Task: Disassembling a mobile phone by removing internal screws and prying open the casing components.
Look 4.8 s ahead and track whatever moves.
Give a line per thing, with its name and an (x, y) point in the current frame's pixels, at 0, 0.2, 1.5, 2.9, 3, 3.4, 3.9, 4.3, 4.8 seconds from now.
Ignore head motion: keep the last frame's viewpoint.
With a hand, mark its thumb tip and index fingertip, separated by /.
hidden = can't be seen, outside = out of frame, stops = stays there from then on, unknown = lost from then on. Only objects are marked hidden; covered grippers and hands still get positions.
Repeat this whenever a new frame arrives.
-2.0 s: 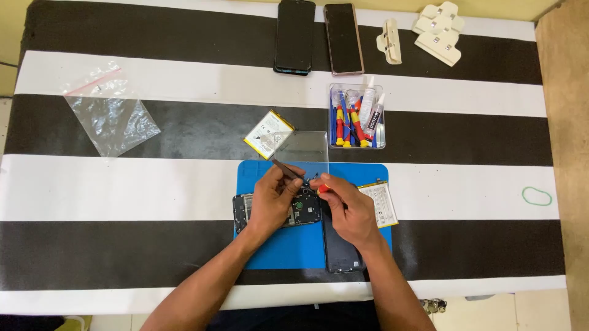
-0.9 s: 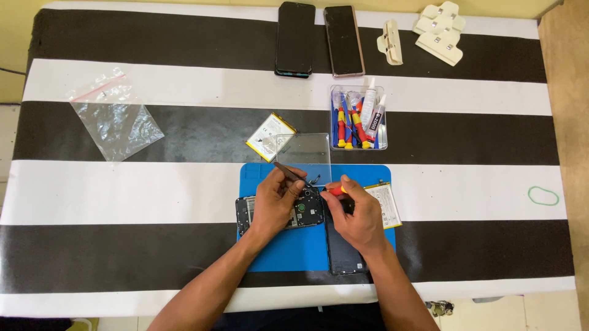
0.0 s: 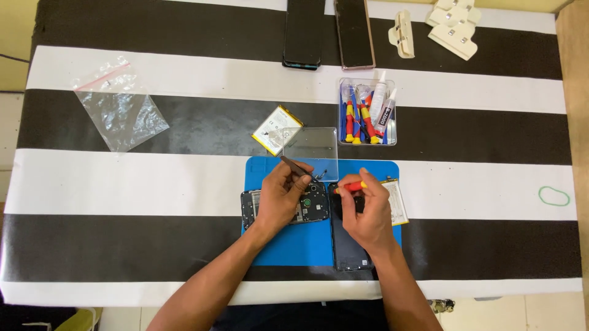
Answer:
red and yellow screwdriver: (352, 187) (347, 189) (341, 184) (341, 189) (336, 189) (337, 191) (338, 189) (343, 187) (332, 190)
right hand: (343, 187)/(363, 167) (340, 193)/(354, 171) (336, 191)/(341, 176) (342, 187)/(345, 183) (333, 190)/(339, 182) (331, 192)/(338, 185) (331, 189)/(342, 182) (335, 188)/(348, 177) (325, 190)/(334, 182)

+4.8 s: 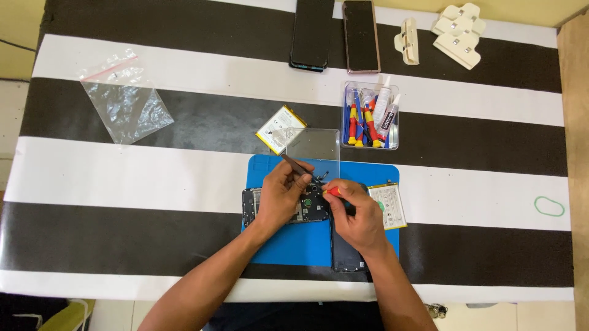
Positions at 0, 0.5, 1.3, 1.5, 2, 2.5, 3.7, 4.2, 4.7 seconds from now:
red and yellow screwdriver: (334, 191) (334, 189) (328, 193) (329, 191) (334, 189) hidden (331, 191) (316, 199) (322, 197)
left hand: (306, 174)/(311, 170) (305, 174)/(308, 169) (306, 173)/(309, 169) (306, 173)/(309, 170) (305, 173)/(309, 169) (306, 174)/(309, 169) (307, 174)/(310, 170) (298, 169)/(301, 163) (300, 169)/(303, 164)
right hand: (327, 191)/(337, 183) (325, 192)/(332, 176) (321, 195)/(326, 183) (325, 192)/(330, 183) (338, 189)/(337, 175) (315, 204)/(316, 188) (324, 197)/(331, 190) (310, 200)/(315, 194) (314, 199)/(323, 193)

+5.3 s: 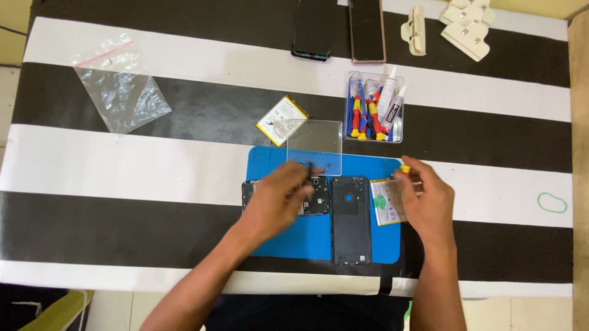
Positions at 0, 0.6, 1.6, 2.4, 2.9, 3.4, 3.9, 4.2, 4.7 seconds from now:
red and yellow screwdriver: (407, 172) (391, 188) stops
metal tweezers: (307, 175) (371, 223) (366, 206) (349, 217) (344, 214) (343, 217) (340, 214) stops
opened phone body with exposed internals: (286, 197) (286, 197) (287, 198) (289, 210) (291, 213) (296, 215) (304, 221) stops
left hand: (312, 187)/(319, 176) (339, 238)/(341, 220) (296, 208)/(301, 187) (300, 228)/(271, 193) (305, 228)/(274, 195) (310, 228)/(274, 199) (311, 207)/(310, 181) stops
right hand: (400, 177)/(405, 160) (355, 231)/(349, 224) (356, 216)/(348, 206) (339, 227)/(338, 209) (338, 224)/(337, 207) (337, 227)/(338, 210) (335, 234)/(330, 210) stops

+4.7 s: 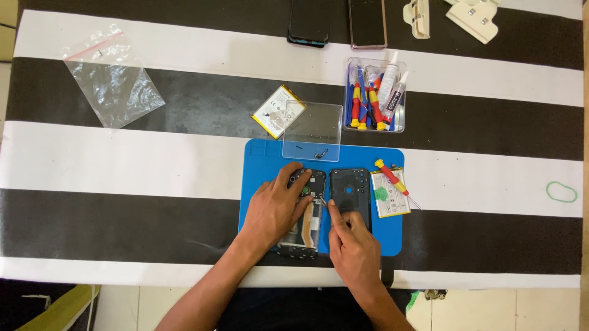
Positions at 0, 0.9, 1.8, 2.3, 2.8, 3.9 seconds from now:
red and yellow screwdriver: (392, 178) (392, 178) (386, 170) (384, 168) (376, 169) (351, 170)
metal tweezers: (329, 207) hidden (403, 145) stops
opened phone body with exposed internals: (302, 213) (315, 216) (301, 221) stops
left hand: (310, 196)/(308, 172) (312, 199)/(299, 171) (308, 205)/(312, 178) (309, 205)/(311, 184) (309, 204)/(310, 185) (308, 203)/(317, 188)
right hand: (336, 225)/(331, 201) (351, 216)/(352, 193) (382, 177)/(386, 162) (391, 175)/(394, 145) (372, 179)/(389, 147) (347, 174)/(366, 156)

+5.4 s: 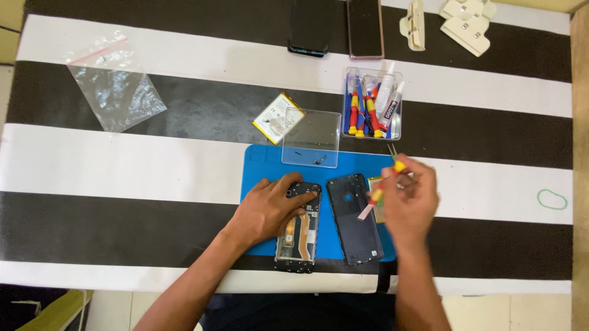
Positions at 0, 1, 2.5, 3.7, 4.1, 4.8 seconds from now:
metal tweezers: (394, 154) hidden (326, 183) (324, 179) (322, 182) (311, 164)
right hand: (384, 173)/(401, 160) (350, 200)/(355, 191) (326, 177)/(333, 190) (322, 180)/(333, 186) (318, 181)/(335, 185) (312, 165)/(326, 171)

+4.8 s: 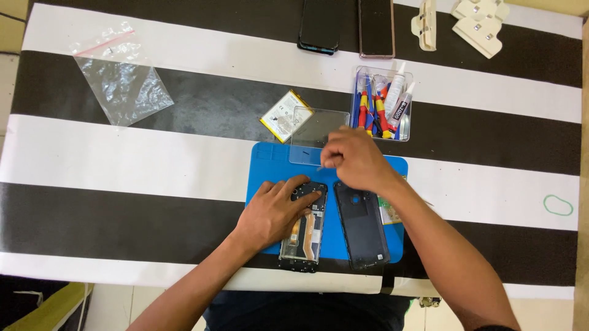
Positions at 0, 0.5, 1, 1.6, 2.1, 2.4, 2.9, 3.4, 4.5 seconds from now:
metal tweezers: (325, 165) (342, 151) (338, 182) hidden hidden hidden hidden hidden hidden
left hand: (309, 208)/(318, 195) (309, 208)/(317, 194) (312, 210)/(315, 193) (312, 211)/(315, 193) (311, 210)/(315, 192) (312, 211)/(315, 194) (312, 211)/(315, 192) (306, 208)/(309, 186) (307, 216)/(304, 180)
right hand: (320, 164)/(333, 170) (341, 149)/(346, 153) (338, 177)/(340, 182) (342, 188)/(333, 184) (343, 183)/(339, 187) (339, 183)/(335, 185) (343, 177)/(340, 182) (356, 166)/(357, 163) (322, 187)/(324, 190)

